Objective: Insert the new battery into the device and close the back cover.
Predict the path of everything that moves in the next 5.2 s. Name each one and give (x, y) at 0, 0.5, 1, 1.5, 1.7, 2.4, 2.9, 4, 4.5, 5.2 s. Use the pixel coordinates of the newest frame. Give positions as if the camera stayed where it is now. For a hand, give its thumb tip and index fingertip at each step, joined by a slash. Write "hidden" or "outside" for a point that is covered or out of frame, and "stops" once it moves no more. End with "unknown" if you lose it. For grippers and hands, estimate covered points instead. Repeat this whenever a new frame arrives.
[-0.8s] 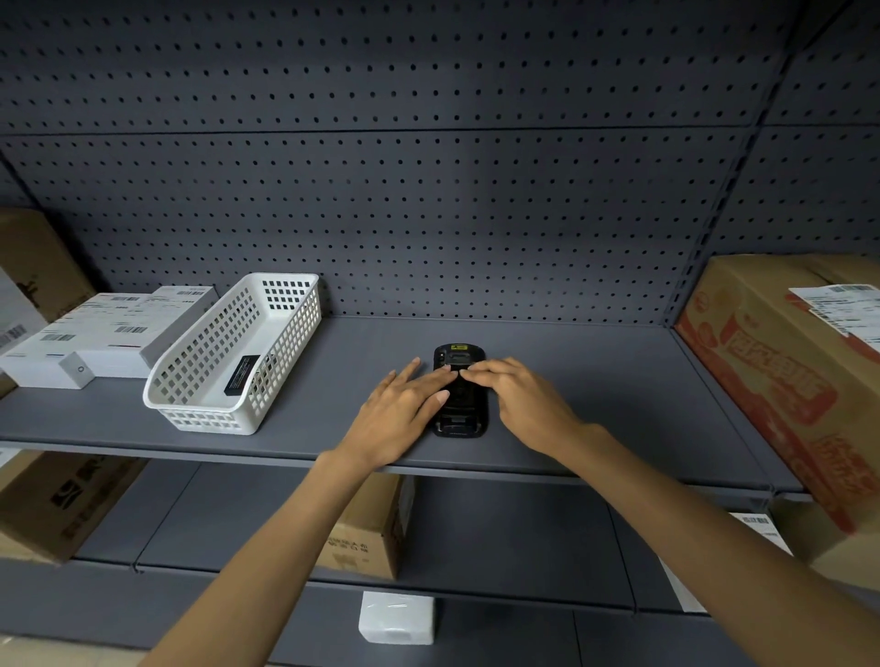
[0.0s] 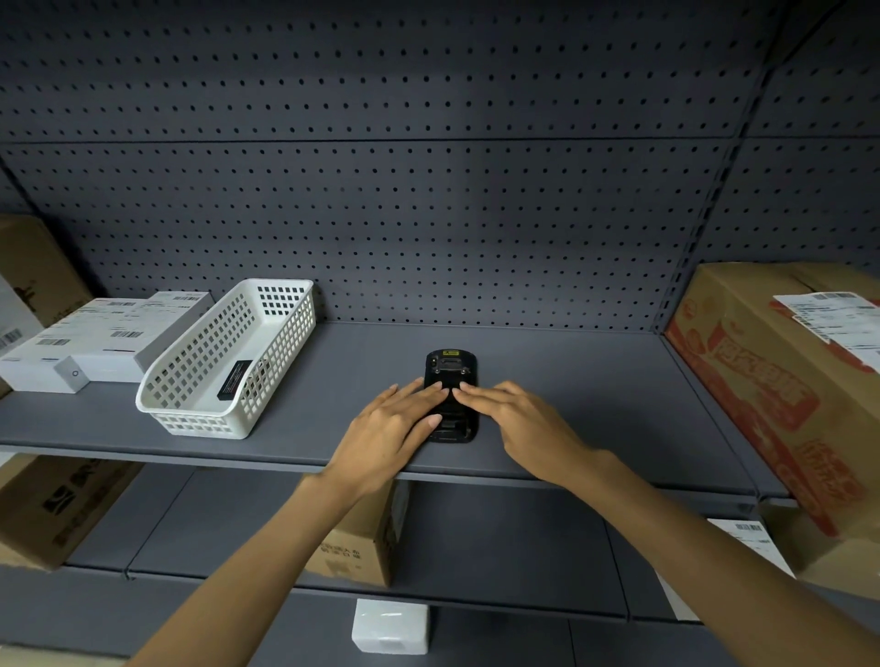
left hand: (436, 415)/(445, 386) (437, 392)/(443, 389) (440, 389)/(435, 349) (440, 388)/(436, 350) (439, 387)/(435, 348) (440, 387)/(436, 349) (440, 386)/(436, 348) (463, 380)/(455, 346) stops
right hand: (507, 414)/(456, 379) (481, 392)/(455, 384) (447, 371)/(438, 355) (448, 375)/(438, 362) (448, 374)/(440, 362) (449, 371)/(435, 361) (449, 369)/(430, 365) (472, 364)/(469, 369) (479, 365)/(473, 369) (479, 372)/(470, 370)

